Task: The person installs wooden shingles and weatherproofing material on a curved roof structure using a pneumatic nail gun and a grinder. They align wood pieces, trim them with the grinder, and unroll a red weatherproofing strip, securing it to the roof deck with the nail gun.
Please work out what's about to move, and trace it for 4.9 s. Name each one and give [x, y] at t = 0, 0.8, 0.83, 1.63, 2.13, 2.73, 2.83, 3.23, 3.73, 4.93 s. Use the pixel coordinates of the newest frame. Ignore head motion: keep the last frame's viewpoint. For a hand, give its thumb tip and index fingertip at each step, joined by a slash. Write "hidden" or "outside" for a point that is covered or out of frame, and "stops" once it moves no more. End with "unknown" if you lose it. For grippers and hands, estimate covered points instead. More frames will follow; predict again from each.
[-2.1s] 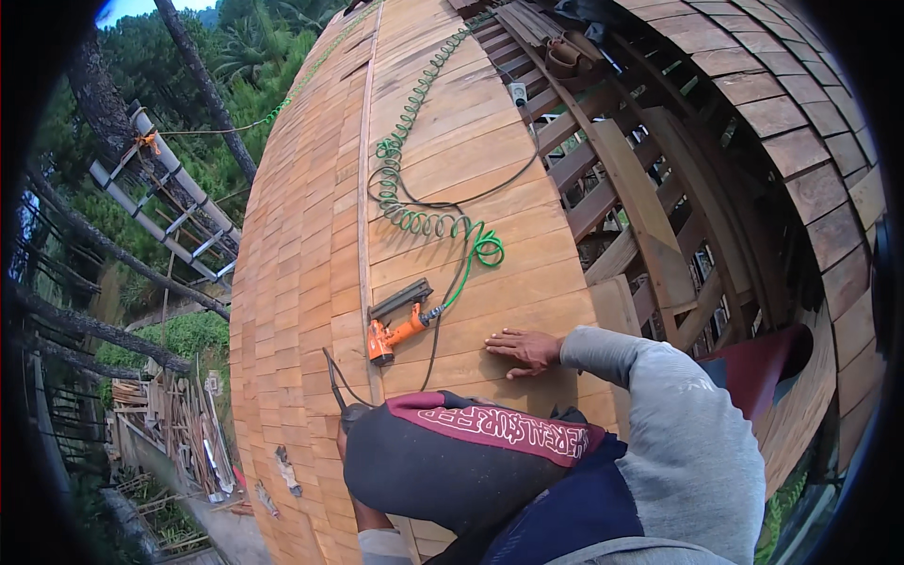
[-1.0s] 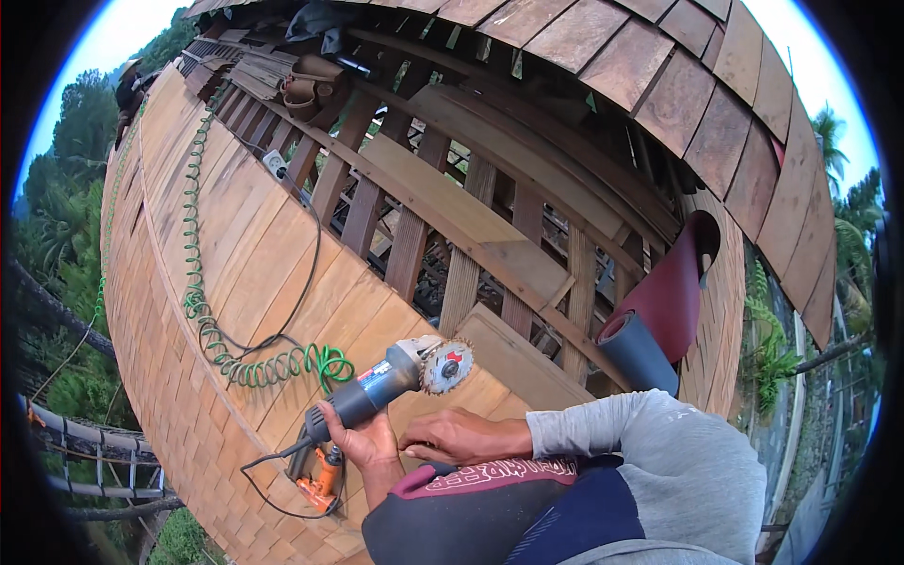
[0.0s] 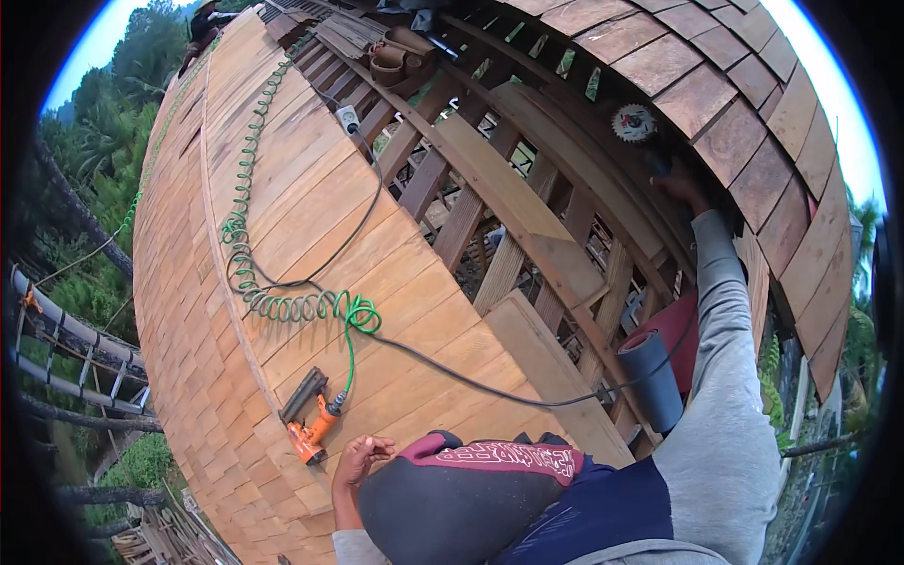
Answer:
green coiled air hose: [258, 299] [258, 299] [258, 299] [285, 338] [284, 311] [314, 298] [305, 299] [319, 304] [319, 301] [316, 291]
black power cord: [381, 340] [381, 340] [381, 340] [381, 340] [332, 269] [392, 246] [405, 274] [405, 265] [373, 255] [461, 161]
left hand: [382, 433]/[397, 437] [366, 412]/[357, 403] [368, 410]/[353, 397] [334, 389]/[333, 372] [370, 405]/[364, 383] [358, 405]/[384, 402] [374, 400]/[393, 398] [432, 403]/[424, 394] [443, 414]/[438, 402] [441, 408]/[435, 400]
right hand: [669, 175]/[680, 147] [523, 245]/[524, 215] [477, 277]/[471, 248] [353, 374]/[346, 371] [332, 300]/[318, 270] [387, 247]/[392, 255] [398, 278]/[403, 276] [403, 277]/[401, 275] [361, 247]/[361, 242] [502, 142]/[503, 132]

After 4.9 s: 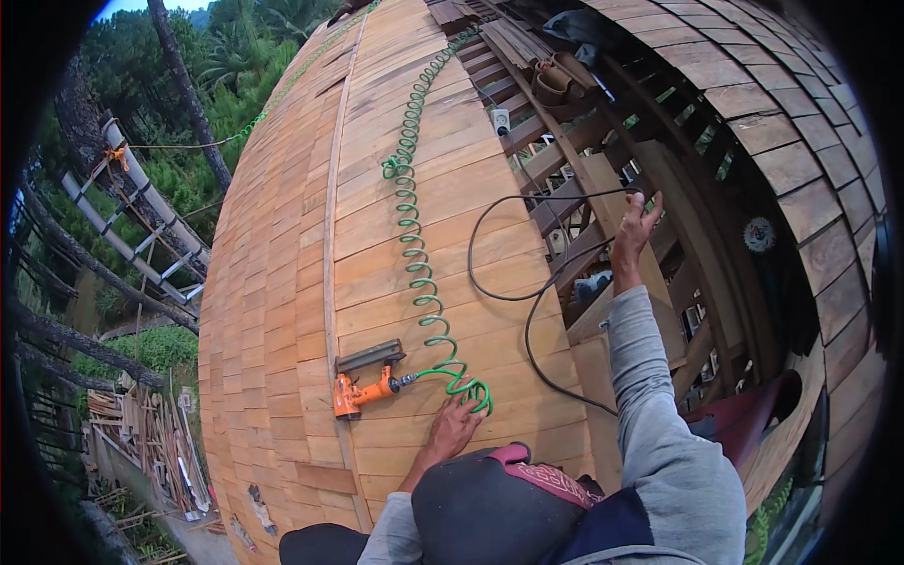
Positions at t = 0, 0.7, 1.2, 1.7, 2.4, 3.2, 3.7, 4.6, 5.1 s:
green coiled air hose: [415, 260] [402, 243] [407, 232] stops
black power cord: [586, 196] [592, 208] [629, 194] [629, 194] [629, 194] [599, 196] [585, 196] [672, 183] [622, 197]
left hand: [484, 413]/[480, 404] [472, 413]/[472, 396] [463, 413]/[449, 385] [428, 427]/[416, 405] [419, 423]/[408, 400] [383, 421]/[367, 401] [371, 442]/[355, 424] [374, 444]/[362, 431] [368, 440]/[358, 428]
right hand: [629, 193]/[631, 184] [617, 212]/[614, 207] [644, 290]/[651, 264] [576, 376]/[581, 335] [557, 284]/[564, 281] [593, 226]/[604, 191] [576, 217]/[589, 191] [733, 188]/[723, 185] [626, 205]/[634, 189]

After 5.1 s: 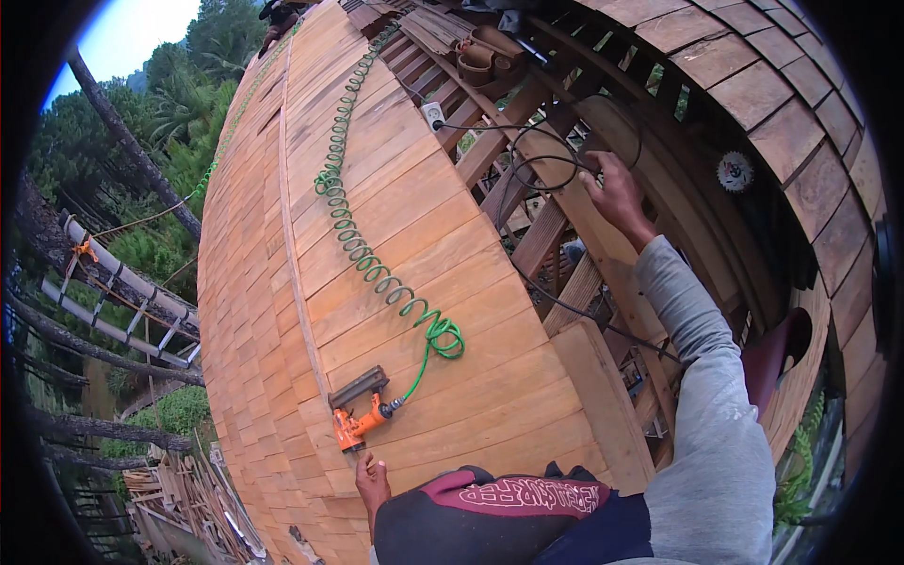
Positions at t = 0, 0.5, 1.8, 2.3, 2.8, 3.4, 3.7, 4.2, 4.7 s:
black power cord: [579, 165] [554, 157] [596, 163] [489, 138] [544, 143] [515, 156] stops
white power socket: [434, 116] [434, 116] [433, 70] [404, 115] hidden hidden hidden hidden hidden
left hand: [379, 463]/[368, 453] [380, 454]/[368, 443] [528, 367]/[508, 302] unknown
right hand: [584, 174]/[590, 154] [526, 360]/[516, 322] [454, 54]/[451, 53] [434, 65]/[430, 73] [606, 57]/[625, 56] [559, 445]/[539, 420] [540, 459]/[523, 424] [581, 494]/[598, 443] unknown

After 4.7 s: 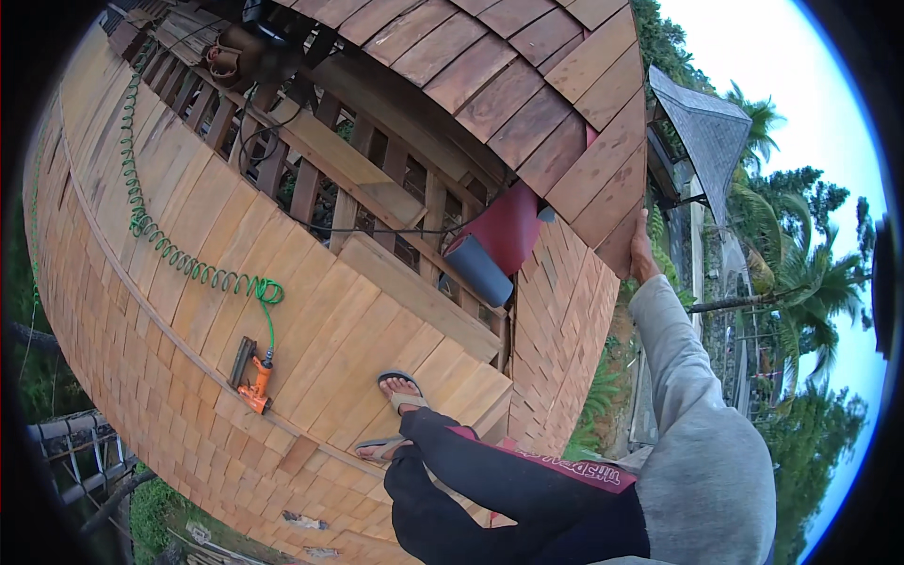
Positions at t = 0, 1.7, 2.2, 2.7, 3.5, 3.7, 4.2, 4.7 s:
red and grey weatherproofing roll: [486, 258] [467, 267] [441, 284] [420, 318] [335, 456] [376, 447] [397, 349] [352, 314]
left hand: outside [454, 261]/[442, 261] [417, 265]/[414, 260] [387, 297]/[387, 289] [336, 472]/[334, 416] [346, 438]/[329, 363] [388, 302]/[373, 282] [322, 271]/[315, 259]
right hand: [641, 210]/[623, 214] [640, 232]/[639, 239] unknown

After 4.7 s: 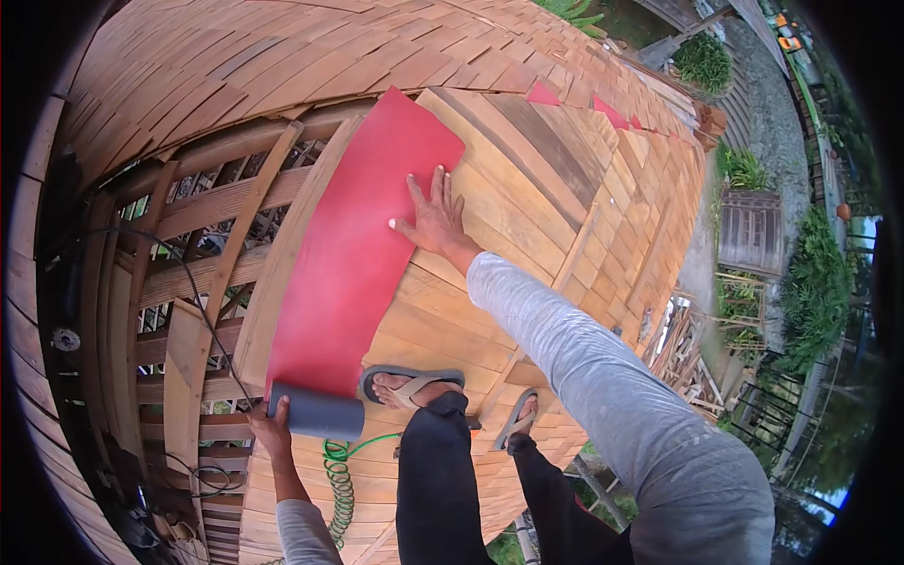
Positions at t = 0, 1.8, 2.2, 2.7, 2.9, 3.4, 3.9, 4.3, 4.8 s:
orange pneumatic nail gun: [472, 424] [472, 424] [472, 424] [446, 437] [472, 439] [548, 285] [492, 161] [475, 163] [472, 167]
red and grey weatherproofing roll: [322, 381] [336, 377] [335, 385] [333, 371] [339, 375] [337, 360] [338, 352] [354, 362] [360, 304]
left hand: [292, 395]/[284, 402] [332, 348]/[321, 293] [331, 348]/[321, 295] [332, 347]/[317, 290] [341, 358]/[318, 304] [340, 351]/[316, 300] [343, 350]/[323, 301] [346, 367]/[328, 320] [425, 239]/[418, 197]
right hand: [402, 221]/[422, 169] [515, 428]/[513, 422] [516, 432]/[510, 430] [441, 423]/[439, 424] [472, 446]/[472, 443] [548, 315]/[550, 309] [476, 164]/[485, 151] [460, 167]/[471, 156] [469, 169]/[478, 160]

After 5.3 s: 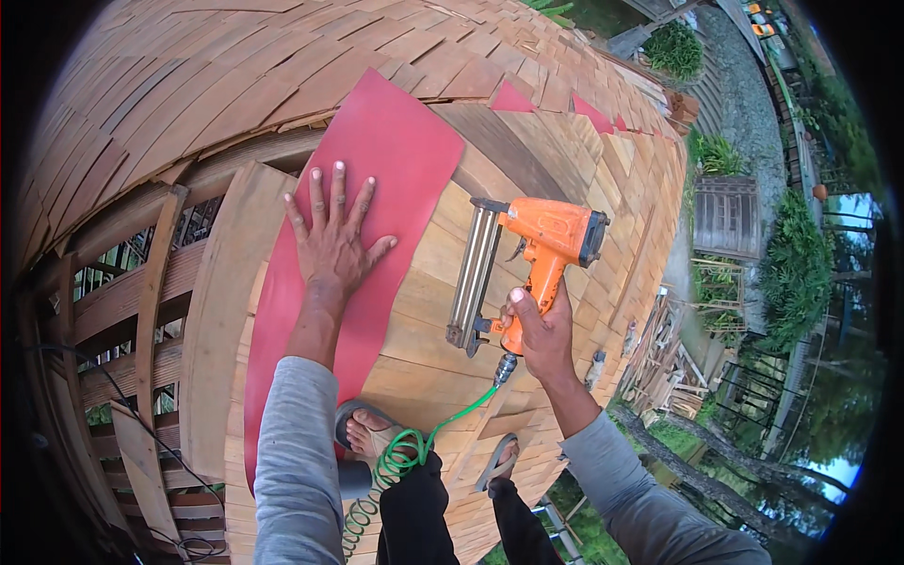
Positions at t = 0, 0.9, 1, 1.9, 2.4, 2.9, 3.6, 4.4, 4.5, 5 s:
orange pneumatic nail gun: [531, 263] [461, 187] [452, 182] [405, 160] [409, 158] [409, 153] [508, 240] [513, 203] [504, 207] [510, 199]
red and grey weatherproofing roll: [346, 346] hidden hidden hidden [339, 375] [336, 377] [332, 373] [324, 418] stops
right hand: [516, 286]/[525, 264] [444, 191]/[454, 185] [435, 187]/[445, 179] [385, 170]/[398, 153] [391, 168]/[403, 152] [387, 161]/[398, 149] [496, 234]/[503, 222] [491, 204]/[502, 185] [483, 206]/[496, 186] [485, 201]/[495, 180]

